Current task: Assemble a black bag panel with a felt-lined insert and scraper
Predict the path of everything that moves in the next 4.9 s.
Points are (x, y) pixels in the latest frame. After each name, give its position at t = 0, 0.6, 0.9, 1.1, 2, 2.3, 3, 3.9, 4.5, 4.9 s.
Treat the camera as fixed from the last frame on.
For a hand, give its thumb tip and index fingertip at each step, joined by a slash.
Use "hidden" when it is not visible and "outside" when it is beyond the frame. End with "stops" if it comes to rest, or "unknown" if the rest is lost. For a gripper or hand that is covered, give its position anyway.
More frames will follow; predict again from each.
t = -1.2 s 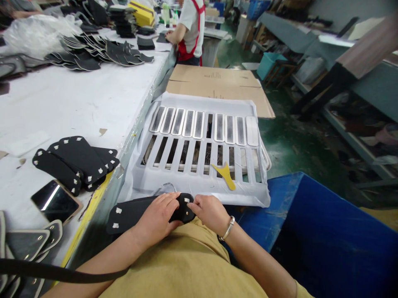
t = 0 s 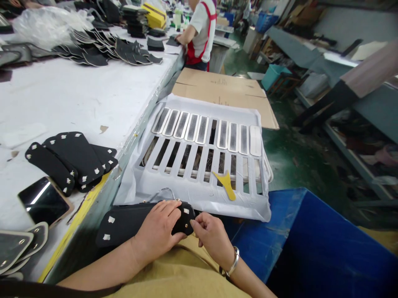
black oblong bag panel with studs and white tabs: (145, 223) (145, 221) (147, 223) (146, 225) (147, 222) (138, 225) (135, 224) (134, 223) (132, 222) (130, 222)
left hand: (182, 233)/(180, 220) (178, 233)/(185, 215) (180, 233)/(189, 216) (181, 234)/(189, 218) (110, 215)/(107, 207) (97, 222)/(94, 231) (98, 225)/(89, 239) (99, 223)/(91, 234) (99, 222)/(93, 233) (97, 224)/(87, 232)
right hand: (192, 221)/(195, 230) (190, 221)/(194, 230) (195, 217)/(199, 226) (204, 215)/(205, 225) (186, 222)/(194, 197) (153, 247)/(149, 204) (147, 234)/(146, 205) (148, 232)/(143, 206) stops

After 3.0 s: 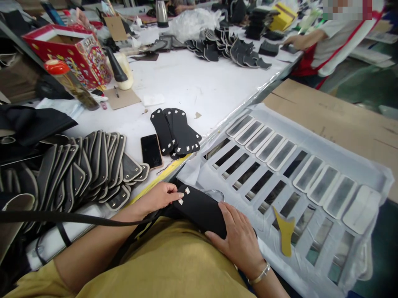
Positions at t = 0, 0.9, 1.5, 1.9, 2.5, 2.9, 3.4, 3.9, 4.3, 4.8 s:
black oblong bag panel with studs and white tabs: (207, 214) (206, 212) (204, 210) (203, 209) (202, 209) (201, 208) (203, 210) (205, 209) (206, 214) (209, 215)
left hand: (183, 195)/(173, 200) (183, 193)/(174, 197) (182, 192)/(174, 196) (180, 193)/(171, 193) (179, 193)/(170, 193) (176, 181)/(173, 189) (179, 190)/(174, 188) (182, 188)/(175, 189) (182, 191)/(176, 189) (186, 217)/(200, 194)
right hand: (211, 229)/(219, 204) (211, 228)/(217, 203) (212, 227)/(217, 201) (210, 226)/(216, 201) (203, 217)/(209, 194) (187, 210)/(190, 189) (188, 212)/(188, 190) (191, 215)/(194, 195) (211, 231)/(216, 206) (201, 227)/(210, 201)

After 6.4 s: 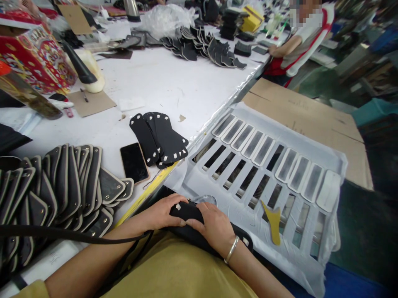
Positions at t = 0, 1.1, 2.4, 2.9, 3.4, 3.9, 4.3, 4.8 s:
black oblong bag panel with studs and white tabs: (205, 225) (207, 234) (210, 234) (208, 235) (209, 233) stops
left hand: (186, 225)/(189, 205) (182, 226)/(187, 202) (203, 226)/(210, 214) (229, 235)/(229, 229) (231, 231)/(230, 229) (231, 257)/(238, 227) (230, 262)/(243, 232) (230, 264)/(243, 230)
right hand: (189, 220)/(196, 212) (232, 253)/(237, 218) (238, 244)/(236, 228) (238, 239)/(236, 234) (238, 257)/(242, 226) (251, 270)/(249, 231) (265, 252)/(262, 260) (259, 254)/(254, 253)

